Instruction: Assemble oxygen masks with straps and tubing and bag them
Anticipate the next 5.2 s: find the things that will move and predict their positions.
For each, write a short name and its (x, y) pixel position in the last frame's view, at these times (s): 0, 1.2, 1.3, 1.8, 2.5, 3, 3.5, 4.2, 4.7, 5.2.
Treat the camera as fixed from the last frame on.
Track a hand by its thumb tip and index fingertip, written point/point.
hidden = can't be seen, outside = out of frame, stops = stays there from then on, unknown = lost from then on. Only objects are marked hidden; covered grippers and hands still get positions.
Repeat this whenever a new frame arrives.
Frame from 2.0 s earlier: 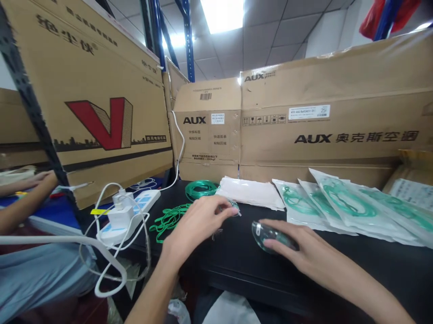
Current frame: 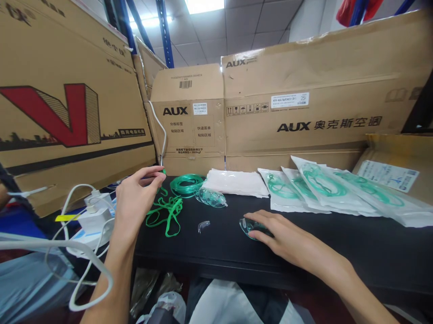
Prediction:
clear oxygen mask: (254, 229) (277, 220) (277, 220) (277, 222) (277, 222) (277, 222) (278, 212) (274, 199) (270, 202) (265, 206)
green elastic strap: (162, 193) (246, 230) (245, 236) (219, 212) (258, 218) (265, 220) (252, 224) stops
left hand: (164, 175)/(164, 170) (251, 212)/(259, 207) (251, 212)/(259, 208) (228, 191)/(233, 190) (254, 207)/(256, 199) (267, 210)/(266, 212) (265, 207)/(265, 206) (268, 210)/(270, 211) (269, 211)/(269, 219) (269, 209)/(268, 216)
right hand: (252, 235)/(246, 216) (262, 219)/(253, 203) (258, 218)/(249, 210) (284, 204)/(284, 210) (282, 204)/(276, 205) (273, 207)/(270, 202) (273, 211)/(269, 202) (275, 195)/(266, 186) (271, 201)/(264, 192) (272, 205)/(265, 197)

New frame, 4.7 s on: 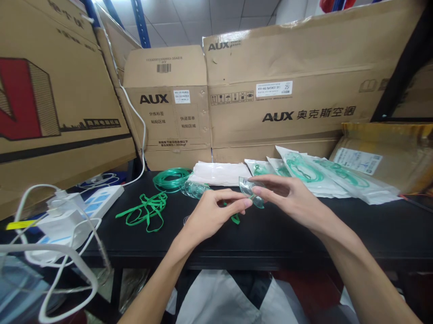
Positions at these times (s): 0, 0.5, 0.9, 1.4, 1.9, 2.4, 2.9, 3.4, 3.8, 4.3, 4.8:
clear oxygen mask: (252, 192) (247, 196) (249, 197) (250, 201) (254, 204) (255, 203) (277, 204) (306, 186) (292, 192) (268, 191) (255, 192)
green elastic strap: (235, 218) (235, 216) (239, 216) (245, 212) (248, 215) (247, 221) (263, 227) (258, 236) (254, 238) (237, 243) (228, 256)
left hand: (251, 200)/(252, 208) (251, 199)/(251, 205) (252, 197)/(250, 212) (251, 196)/(250, 217) (252, 201)/(250, 222) (252, 203)/(250, 222) (260, 228)/(263, 225) (239, 209)/(238, 212) (236, 209)/(238, 210) (239, 193)/(239, 196) (236, 182)/(237, 173)
right hand: (253, 190)/(247, 183) (254, 195)/(248, 187) (253, 196)/(255, 201) (260, 195)/(259, 203) (270, 186)/(267, 189) (267, 186)/(267, 186) (277, 213)/(268, 198) (301, 192)/(295, 177) (290, 201)/(282, 185) (270, 203)/(264, 185) (259, 192)/(246, 174)

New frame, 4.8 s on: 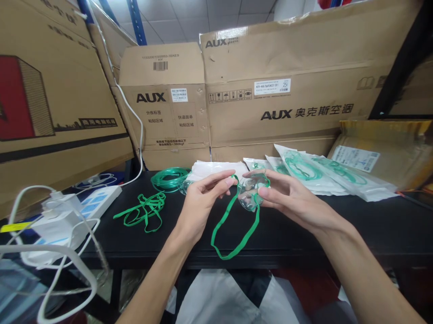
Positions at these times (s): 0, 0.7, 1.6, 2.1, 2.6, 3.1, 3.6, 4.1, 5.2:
clear oxygen mask: (253, 191) (247, 195) (247, 194) (241, 194) (248, 199) (252, 193) (250, 200) (247, 213) (251, 185)
green elastic strap: (227, 256) (231, 242) (222, 248) (215, 237) (227, 234) (244, 216) (238, 225) (239, 223) (243, 204)
left hand: (235, 181)/(235, 172) (237, 182)/(235, 172) (231, 188)/(235, 186) (234, 187)/(231, 184) (241, 194)/(241, 187) (236, 186)/(241, 186) (242, 189)/(241, 187) (243, 201)/(246, 201) (236, 193)/(244, 203)
right hand: (257, 191)/(244, 173) (254, 191)/(241, 179) (246, 200)/(244, 185) (246, 189)/(239, 185) (245, 187)/(243, 192) (252, 185)/(247, 192) (250, 191)/(241, 197) (280, 172)/(272, 177) (249, 184)/(250, 175)

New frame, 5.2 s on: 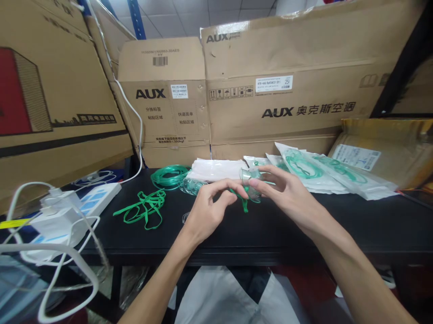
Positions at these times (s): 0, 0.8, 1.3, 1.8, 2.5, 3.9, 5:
clear oxygen mask: (252, 183) (256, 180) (267, 178) (267, 194) (268, 200) (302, 195) (296, 202)
green elastic strap: (244, 202) (246, 201) (244, 194) (245, 217) (262, 233) (298, 228) (298, 234)
coil of green tubing: hidden hidden hidden hidden (174, 174) (246, 214) (243, 209)
left hand: (237, 190)/(245, 200) (253, 208)/(245, 194) (228, 201)/(232, 198) (222, 210)/(220, 218) (179, 171)/(182, 168) (243, 232)/(247, 230) (227, 206)/(231, 211)
right hand: (250, 181)/(251, 173) (245, 192)/(255, 176) (264, 190)/(264, 172) (263, 206)/(259, 190) (262, 211)/(257, 199) (294, 202)/(290, 186) (243, 192)/(237, 195)

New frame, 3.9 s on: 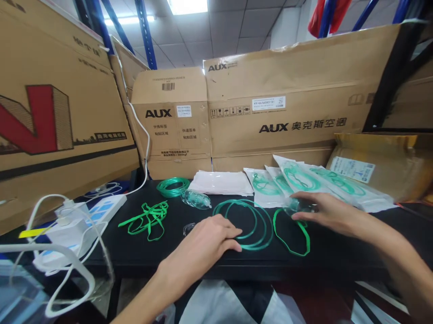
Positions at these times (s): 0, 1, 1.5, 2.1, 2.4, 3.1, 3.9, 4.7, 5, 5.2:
clear oxygen mask: (295, 207) (285, 213) (285, 213) (285, 213) (285, 213) (261, 208) (253, 215) (251, 216) stops
green elastic strap: (292, 239) (287, 243) (287, 243) (287, 243) (287, 243) (266, 247) (262, 256) (261, 254) (257, 257) (254, 259)
coil of green tubing: (244, 225) (242, 221) (243, 223) (233, 220) (232, 224) (232, 231) stops
left hand: (240, 243)/(245, 241) (226, 217)/(230, 222) (233, 223)/(231, 226) (238, 230)/(237, 232) (242, 233)/(239, 238) (234, 214)/(236, 221) (236, 214)/(237, 220) (241, 211)/(242, 221) (240, 212)/(243, 213) (241, 212)/(244, 211)
right hand: (291, 213)/(287, 197) (242, 204)/(237, 206) (238, 203)/(238, 205) (238, 210)/(234, 206) (251, 200)/(256, 205) (259, 214)/(257, 200) (253, 224)/(249, 208) (250, 217)/(249, 204) (250, 215)/(249, 215) (249, 211)/(255, 224)

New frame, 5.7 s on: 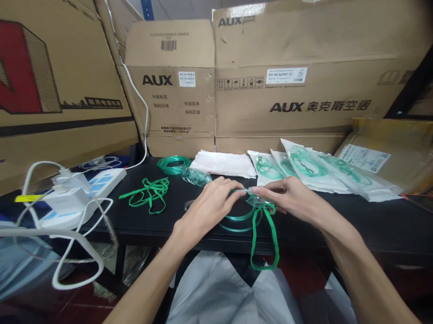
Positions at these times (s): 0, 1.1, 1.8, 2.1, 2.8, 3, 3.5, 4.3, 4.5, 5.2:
clear oxygen mask: (260, 200) (259, 196) (256, 190) (257, 186) (254, 189) (255, 192) (255, 196) (259, 197) (262, 201) (260, 196)
green elastic strap: (265, 241) (263, 234) (266, 226) (269, 214) (263, 227) (262, 231) (255, 237) (260, 237) (260, 241) (264, 238)
left hand: (245, 191)/(246, 190) (242, 187)/(247, 190) (242, 187)/(244, 193) (244, 185)/(237, 203) (237, 182)/(241, 194) (238, 183)/(242, 195) (238, 184)/(241, 195) (243, 190)/(245, 190) (244, 192)/(247, 194) (239, 188)/(243, 192)
right hand: (253, 190)/(258, 203) (257, 192)/(257, 198) (251, 194)/(249, 187) (254, 193)/(249, 178) (250, 192)/(247, 180) (250, 192)/(248, 190) (252, 188)/(264, 205) (254, 191)/(260, 208) (258, 195)/(268, 212) (255, 191)/(270, 205)

